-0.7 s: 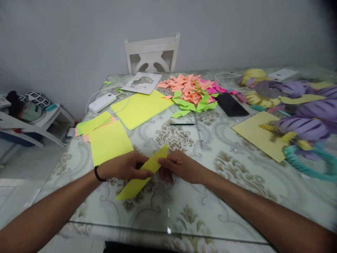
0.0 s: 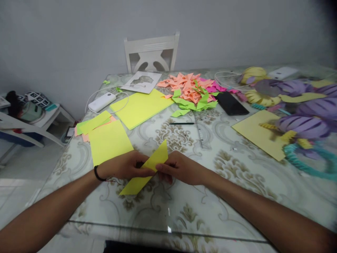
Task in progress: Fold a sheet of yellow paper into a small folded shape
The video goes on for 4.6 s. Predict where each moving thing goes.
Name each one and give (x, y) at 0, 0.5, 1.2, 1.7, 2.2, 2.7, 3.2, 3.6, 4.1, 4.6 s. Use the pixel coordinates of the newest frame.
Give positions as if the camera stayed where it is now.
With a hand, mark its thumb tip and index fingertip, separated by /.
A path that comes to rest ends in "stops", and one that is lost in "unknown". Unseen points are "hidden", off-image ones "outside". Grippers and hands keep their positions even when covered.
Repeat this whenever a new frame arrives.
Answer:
folded yellow paper strip: (147, 168) (149, 166) (149, 165) (149, 164) (150, 165) (153, 161) (153, 161) (153, 162) (153, 160) (154, 163)

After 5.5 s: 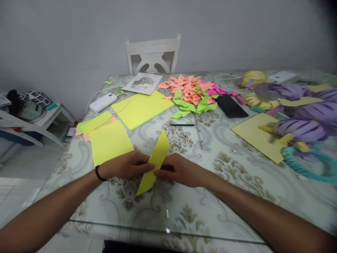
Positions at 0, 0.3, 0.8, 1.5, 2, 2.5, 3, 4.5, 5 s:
folded yellow paper strip: (154, 162) (154, 162) (154, 162) (154, 162) (154, 162) (154, 163) (155, 160) (152, 155) (149, 156)
right hand: (155, 174)/(158, 178) (154, 173)/(158, 178) (154, 174)/(157, 178) (154, 174)/(159, 178) (154, 174)/(156, 177) (156, 174)/(159, 177) (154, 171)/(162, 178) (154, 171)/(164, 179) (155, 174)/(167, 178)

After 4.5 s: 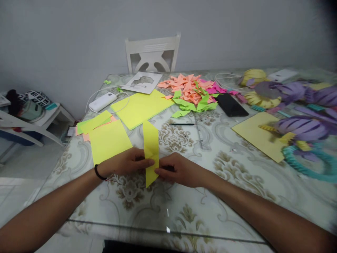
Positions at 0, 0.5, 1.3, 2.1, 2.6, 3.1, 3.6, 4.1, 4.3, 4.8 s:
folded yellow paper strip: (152, 155) (149, 155) (149, 157) (150, 157) (151, 159) (149, 155) (150, 171) (151, 170) (152, 165) (148, 171)
left hand: (155, 163)/(153, 169) (155, 165)/(153, 171) (155, 164)/(156, 172) (154, 160)/(151, 172) (154, 159)/(149, 172) (152, 154)/(146, 167) (153, 171)/(152, 178) unknown
right hand: (154, 171)/(164, 178) (155, 174)/(167, 178) (155, 172)/(166, 178) (155, 172)/(167, 179) (156, 171)/(170, 180) (155, 172)/(166, 180) (154, 173)/(160, 177) (154, 170)/(158, 176) (155, 169)/(162, 177) (157, 164)/(163, 182)

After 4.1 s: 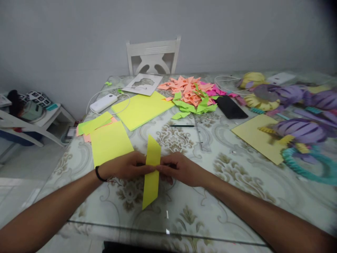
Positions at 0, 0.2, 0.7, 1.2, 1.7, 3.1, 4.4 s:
folded yellow paper strip: (152, 171) (153, 166) (149, 172) (148, 171) (149, 176) (152, 159) (158, 160)
right hand: (155, 171)/(159, 176) (156, 170)/(163, 178) (157, 165)/(164, 182) (160, 179)/(152, 157) (161, 185)/(160, 174) (156, 174)/(160, 172) (159, 159)/(163, 162)

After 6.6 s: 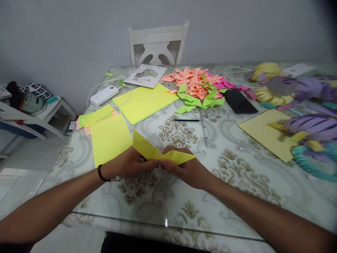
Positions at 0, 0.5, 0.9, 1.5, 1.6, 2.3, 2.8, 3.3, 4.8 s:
folded yellow paper strip: (161, 156) (161, 152) (161, 154) (160, 150) (160, 150) (163, 154) (160, 159) (159, 162) (155, 168)
left hand: (158, 163)/(159, 165) (158, 158)/(159, 161) (159, 160)/(159, 163) (157, 157)/(158, 162) (157, 155)/(158, 162) (159, 157)/(154, 153) (158, 155)/(146, 163) (157, 153)/(145, 161) (161, 159)/(143, 161)
right hand: (160, 159)/(164, 166) (158, 156)/(166, 167) (160, 161)/(164, 169) (160, 155)/(164, 166) (160, 154)/(163, 164) (161, 152)/(164, 151) (161, 158)/(163, 156) (161, 163)/(160, 163) (157, 161)/(163, 166)

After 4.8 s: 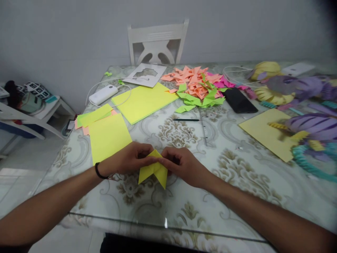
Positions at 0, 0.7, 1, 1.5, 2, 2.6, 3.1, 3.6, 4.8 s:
left hand: (160, 159)/(142, 161) (159, 168)/(144, 168) (159, 172)/(145, 171) (160, 163)/(148, 167) (161, 165)/(148, 168) (159, 165)/(145, 167) (158, 159)/(141, 163) (159, 162)/(142, 164) (158, 171)/(148, 173)
right hand: (156, 161)/(162, 166) (157, 161)/(163, 166) (156, 164)/(163, 168) (158, 155)/(168, 164) (159, 155)/(171, 166) (156, 161)/(169, 169) (155, 163)/(169, 173) (157, 161)/(163, 169) (158, 164)/(162, 168)

